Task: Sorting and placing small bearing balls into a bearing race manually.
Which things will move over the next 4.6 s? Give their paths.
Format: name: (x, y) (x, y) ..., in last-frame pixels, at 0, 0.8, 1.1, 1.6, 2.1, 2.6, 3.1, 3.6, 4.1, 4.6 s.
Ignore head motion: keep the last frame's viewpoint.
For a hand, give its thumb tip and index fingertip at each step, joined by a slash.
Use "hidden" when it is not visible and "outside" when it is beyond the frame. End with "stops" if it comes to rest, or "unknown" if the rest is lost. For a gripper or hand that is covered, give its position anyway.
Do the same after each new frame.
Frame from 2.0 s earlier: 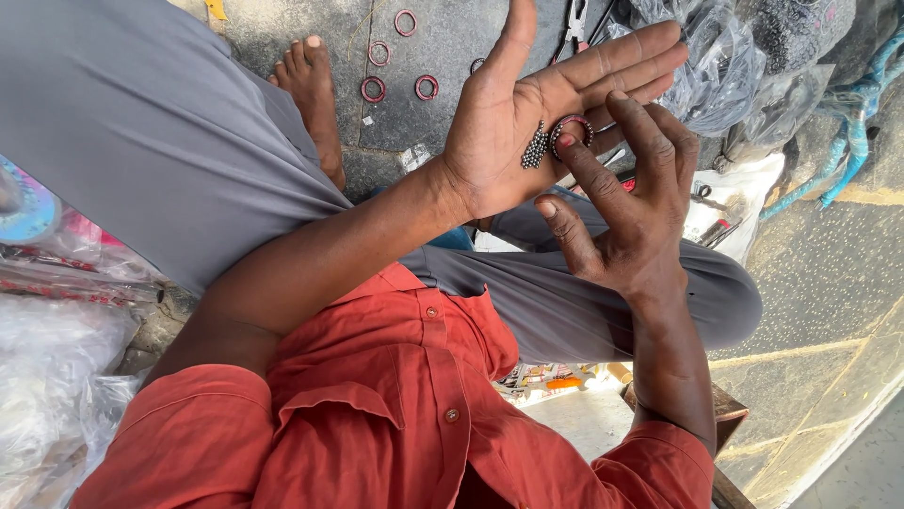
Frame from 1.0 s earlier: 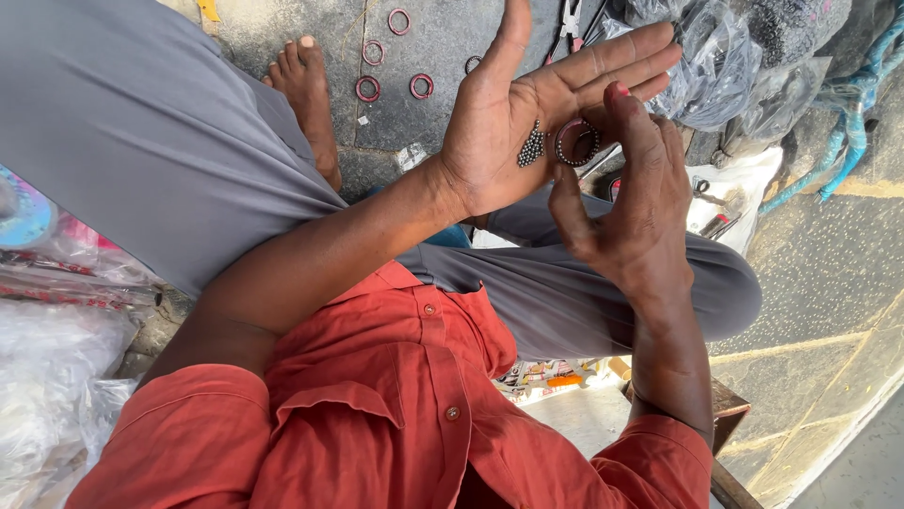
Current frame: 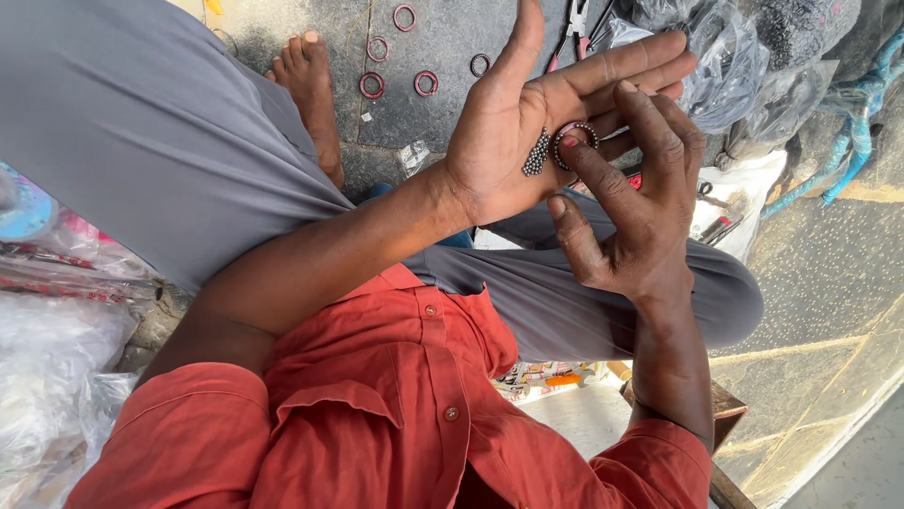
left hand: (511, 5)/(649, 55) (511, 7)/(649, 64) (515, 17)/(649, 66) (535, 21)/(664, 73) (543, 31)/(666, 81) (525, 23)/(663, 75) (526, 24)/(663, 72) (523, 21)/(662, 70) (524, 13)/(648, 60) (523, 13)/(652, 56)
right hand: (556, 198)/(570, 145) (549, 197)/(564, 143) (565, 169)/(627, 98) (582, 166)/(608, 107) (573, 169)/(596, 120) (554, 192)/(571, 141) (552, 194)/(569, 142) (551, 199)/(568, 144) (579, 162)/(628, 102) (562, 169)/(585, 117)

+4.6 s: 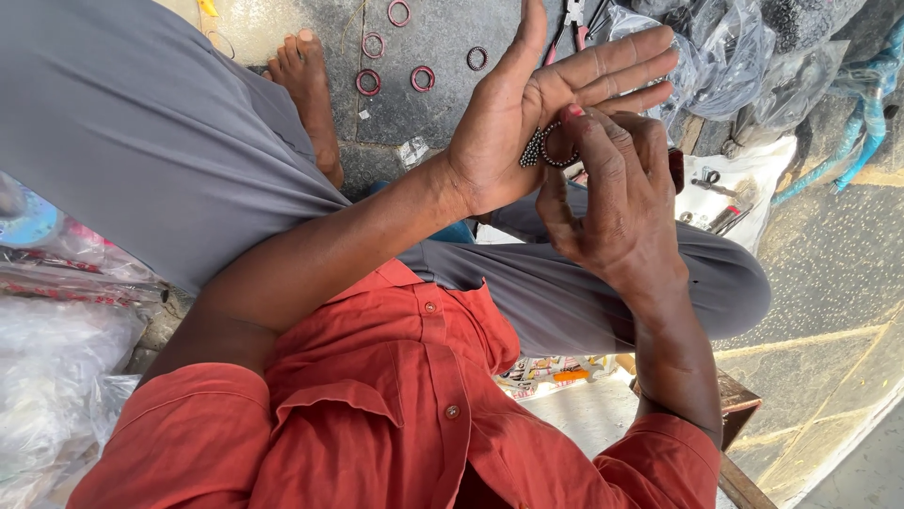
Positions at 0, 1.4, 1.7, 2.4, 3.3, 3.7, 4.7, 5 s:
red-greased bearing race ring: (562, 143) (591, 90) (591, 91) (588, 94) hidden hidden hidden hidden
red-greased bearing race ring: (398, 13) (398, 13) (398, 13) hidden (587, 119) (590, 124) (603, 147) (584, 147)
cluster of small steel bearing balls: (531, 150) (502, 65) (384, 70) (466, 86) (554, 122) (552, 128) (557, 142) (555, 148)
left hand: (516, 7)/(647, 47) outside outside outside outside outside/(678, 6) outside/(675, 41) (543, 1)/(682, 42)
right hand: (559, 165)/(579, 111) (568, 80)/(574, 85) (507, 122)/(523, 92) (393, 13)/(418, 5) (568, 166)/(614, 82) (563, 181)/(596, 116) (593, 167)/(625, 85) (569, 176)/(600, 116)

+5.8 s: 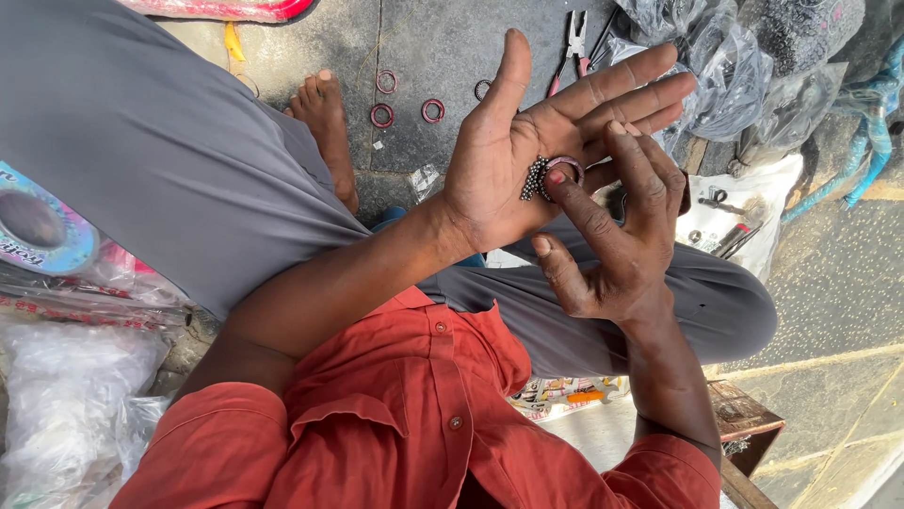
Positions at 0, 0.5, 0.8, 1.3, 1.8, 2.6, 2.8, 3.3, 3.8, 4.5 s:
left hand: (500, 43)/(660, 57) (495, 40)/(652, 56) (495, 36)/(639, 65) (506, 34)/(632, 76) (494, 37)/(649, 61) (495, 40)/(644, 67) (494, 24)/(658, 46) (491, 35)/(639, 61) (491, 38)/(626, 66) (517, 47)/(636, 83)
right hand: (538, 234)/(557, 177) (536, 240)/(564, 173) (534, 217)/(614, 150) (564, 203)/(578, 131) (540, 227)/(564, 165) (527, 223)/(546, 167) (525, 222)/(544, 168) (535, 226)/(557, 165) (529, 211)/(609, 132) (546, 191)/(571, 123)

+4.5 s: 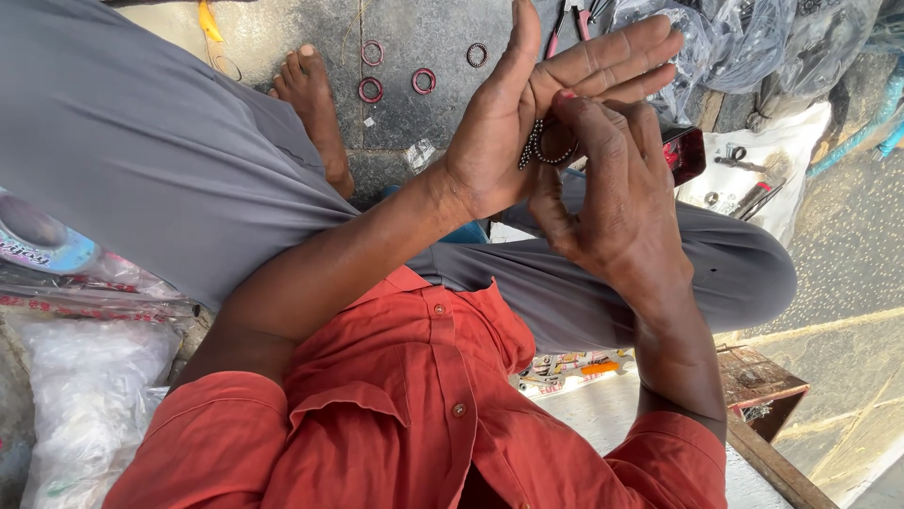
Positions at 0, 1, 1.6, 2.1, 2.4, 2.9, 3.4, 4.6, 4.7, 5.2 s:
red-greased bearing race ring: (555, 140) (561, 141) (564, 127) (566, 129) (579, 134) (565, 140) (566, 142) stops
left hand: (509, 15)/(638, 49) (483, 10)/(630, 37) outside/(627, 29) (480, 1)/(632, 25) outside/(622, 27) outside/(659, 6) (484, 4)/(644, 29) outside/(636, 39) (492, 4)/(637, 41) (492, 9)/(634, 41)
right hand: (544, 171)/(568, 95) (528, 199)/(588, 122) (548, 160)/(621, 77) (543, 177)/(605, 106) (574, 151)/(620, 78) (546, 187)/(571, 126) (545, 192)/(564, 138) (545, 191)/(573, 124) (544, 194)/(562, 132) (530, 199)/(551, 134)

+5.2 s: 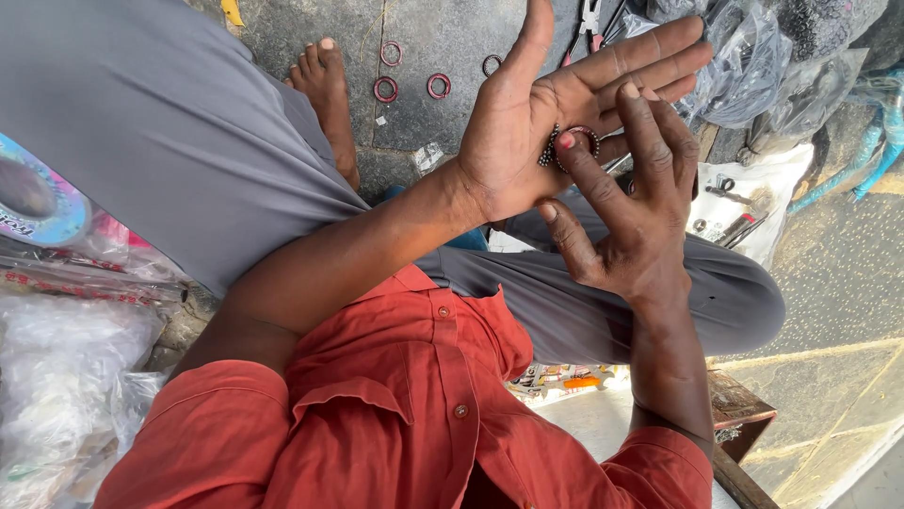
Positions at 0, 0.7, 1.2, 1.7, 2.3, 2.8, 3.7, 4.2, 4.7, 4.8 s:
red-greased bearing race ring: (576, 148) (579, 144) (577, 150) (580, 145) (581, 141) (581, 142) (593, 133) stops
left hand: (521, 9)/(658, 51) (543, 7)/(667, 53) (519, 1)/(686, 26) (517, 10)/(655, 49) (535, 6)/(662, 48) (541, 13)/(673, 59) (537, 13)/(659, 56) (542, 14)/(672, 58) stops
right hand: (542, 201)/(569, 137) (577, 171)/(600, 101) (557, 195)/(577, 134) (547, 191)/(577, 131) (574, 158)/(609, 105) (571, 166)/(614, 109) (587, 154)/(629, 101) (572, 171)/(607, 112) (559, 181)/(573, 132) (566, 173)/(608, 115)

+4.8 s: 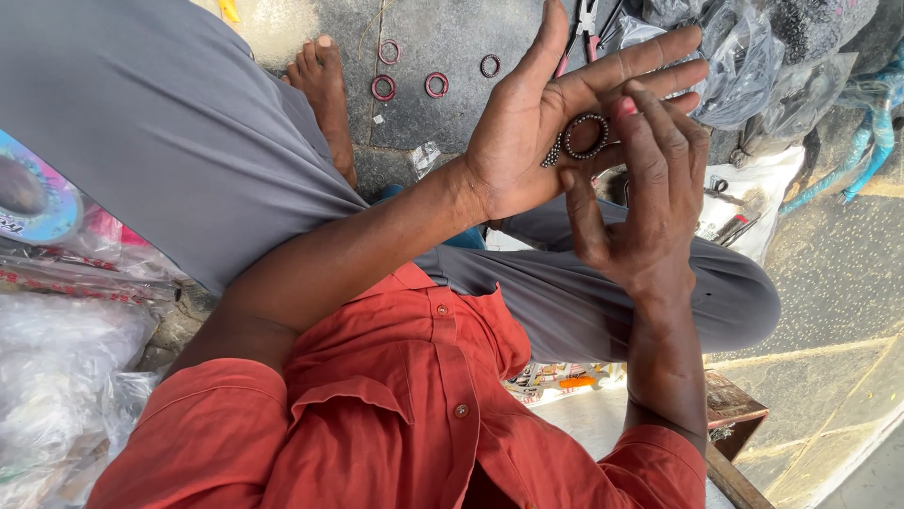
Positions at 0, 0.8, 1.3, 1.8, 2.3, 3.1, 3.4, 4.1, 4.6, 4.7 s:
red-greased bearing race ring: (585, 136) (583, 136) (580, 133) (581, 134) (577, 131) (576, 135) (575, 133) (530, 108) (495, 109) (495, 109)
cluster of small steel bearing balls: (552, 153) (549, 155) (548, 151) (548, 150) (542, 150) (546, 151) (535, 147) outside outside outside
left hand: (538, 13)/(669, 53) (529, 10)/(661, 56) (523, 8)/(675, 29) (522, 1)/(675, 28) (522, 3)/(677, 25) (522, 5)/(663, 39) outside/(651, 29) outside outside outside
right hand: (561, 171)/(602, 112) (565, 178)/(595, 121) (564, 182)/(575, 139) (559, 186)/(575, 136) (547, 200)/(559, 155) (570, 188)/(594, 143) (566, 151)/(622, 88) (510, 123)/(524, 87) (460, 104)/(463, 73) (469, 113)/(472, 83)

